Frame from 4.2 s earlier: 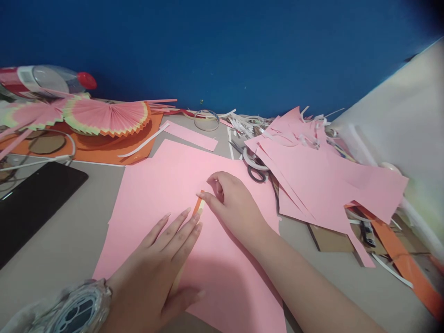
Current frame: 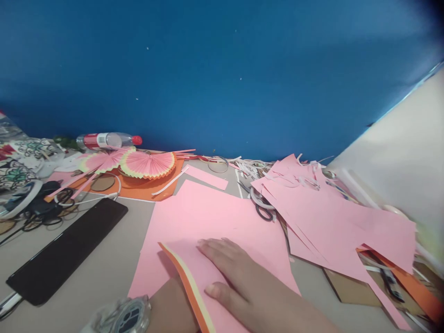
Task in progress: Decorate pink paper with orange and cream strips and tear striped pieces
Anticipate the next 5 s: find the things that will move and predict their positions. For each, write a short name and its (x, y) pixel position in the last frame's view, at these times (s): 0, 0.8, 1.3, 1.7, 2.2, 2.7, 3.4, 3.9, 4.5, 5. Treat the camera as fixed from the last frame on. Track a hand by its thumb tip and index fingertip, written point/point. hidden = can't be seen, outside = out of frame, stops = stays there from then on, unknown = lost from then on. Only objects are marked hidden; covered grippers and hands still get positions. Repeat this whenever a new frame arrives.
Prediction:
pink sheet with orange and cream striped edge: (212, 282) (214, 275) (242, 284) (232, 292) stops
thin orange adhesive paper strip: hidden hidden hidden hidden (133, 186) (212, 239) (190, 213) (188, 219) stops
right hand: (212, 286)/(202, 245) (226, 294)/(220, 247) (210, 219)/(207, 219) (146, 187)/(143, 188) (152, 190)/(151, 191) (218, 243)/(216, 245) (213, 262)/(200, 241) (215, 258)/(201, 239) (213, 256)/(200, 239) (211, 258)/(201, 240)

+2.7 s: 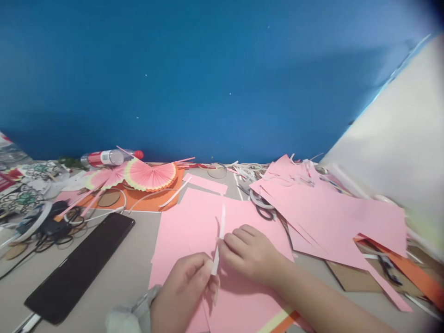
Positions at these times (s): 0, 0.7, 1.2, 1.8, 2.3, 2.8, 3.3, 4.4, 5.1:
thin orange adhesive paper strip: (219, 242) (196, 219) (195, 226) (193, 227) stops
left hand: (215, 257)/(214, 283) (208, 252)/(213, 246) (209, 252)/(211, 248) (207, 249)/(213, 256) (208, 249)/(213, 253) (210, 251)/(215, 256) (210, 250)/(215, 254) (210, 250)/(215, 253) (210, 251)/(215, 259)
right hand: (225, 246)/(223, 248) (221, 265)/(208, 245) (224, 260)/(208, 244) (221, 259)/(208, 244) (220, 261)/(208, 244) (226, 258)/(211, 247) (223, 262)/(210, 247) stops

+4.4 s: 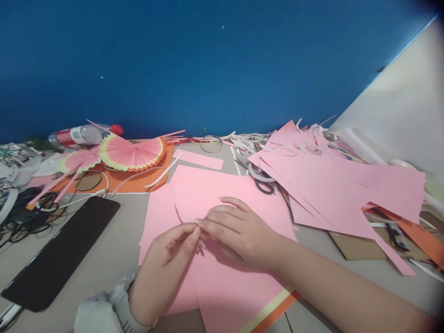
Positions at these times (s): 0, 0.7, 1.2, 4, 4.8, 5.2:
pink sheet with orange and cream striped edge: (238, 271) (238, 271) (238, 271) (238, 271) (254, 276) (280, 284)
thin orange adhesive paper strip: (178, 211) (177, 209) (179, 212) (185, 230) (224, 237) (222, 238)
left hand: (199, 231)/(206, 233) (199, 231)/(206, 239) (203, 239)/(209, 239) (180, 257)/(177, 273) outside/(235, 275) (256, 320)/(259, 281)
right hand: (214, 242)/(199, 227) (214, 241)/(199, 228) (211, 238)/(208, 235) (226, 245)/(240, 170) (229, 240)/(238, 243) (225, 233)/(236, 240)

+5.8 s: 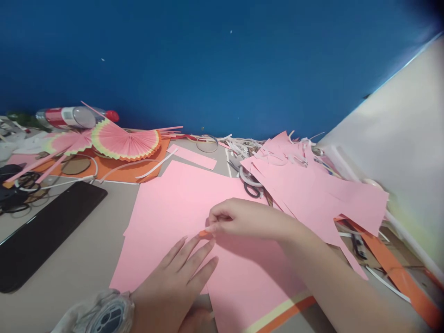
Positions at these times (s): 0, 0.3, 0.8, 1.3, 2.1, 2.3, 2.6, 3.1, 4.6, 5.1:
thin orange adhesive paper strip: (207, 234) (206, 248) (217, 248) (233, 220) (294, 174) (294, 191) (217, 252) (194, 255) stops
left hand: (202, 296)/(216, 265) (193, 247)/(191, 266) (196, 256)/(186, 282) (206, 273)/(210, 274) (218, 329)/(229, 264) (215, 332)/(230, 266) (218, 323)/(237, 290) (220, 325)/(238, 295) (219, 327)/(233, 292) outside/(234, 293)
right hand: (213, 228)/(218, 236) (209, 236)/(217, 251) (211, 215)/(220, 236) (230, 213)/(240, 219) (334, 116)/(336, 131) (304, 145)/(305, 161) (226, 242)/(240, 256) (197, 248)/(209, 257) (199, 244)/(210, 257) (201, 246)/(211, 256)

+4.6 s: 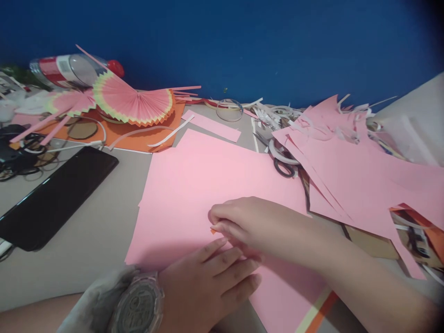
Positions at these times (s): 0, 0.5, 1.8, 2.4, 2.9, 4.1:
left hand: (246, 309)/(259, 274) (246, 317)/(261, 275) outside/(260, 277) outside/(238, 267) (226, 323)/(223, 255) (211, 288)/(211, 239)

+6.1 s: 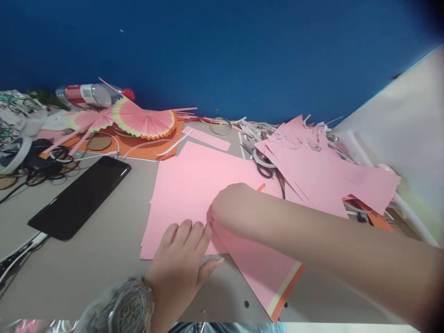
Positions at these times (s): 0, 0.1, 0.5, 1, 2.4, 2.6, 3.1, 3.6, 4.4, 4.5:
pink sheet with orange and cream striped edge: (258, 248) (258, 248) (258, 248) (258, 248) (258, 248) (258, 248) (266, 244) (266, 256) (268, 263) (274, 265)
thin orange adhesive paper strip: hidden hidden (218, 215) (226, 210) (227, 217) (227, 217) (226, 217) (224, 208) (226, 225) (228, 227)
left hand: (217, 255)/(210, 227) (216, 255)/(211, 224) (215, 252)/(212, 223) (213, 253)/(212, 226) (217, 255)/(213, 231) (218, 254)/(214, 229) (212, 250)/(211, 231) (230, 275)/(230, 251) (252, 318)/(242, 248) (251, 318)/(241, 248)

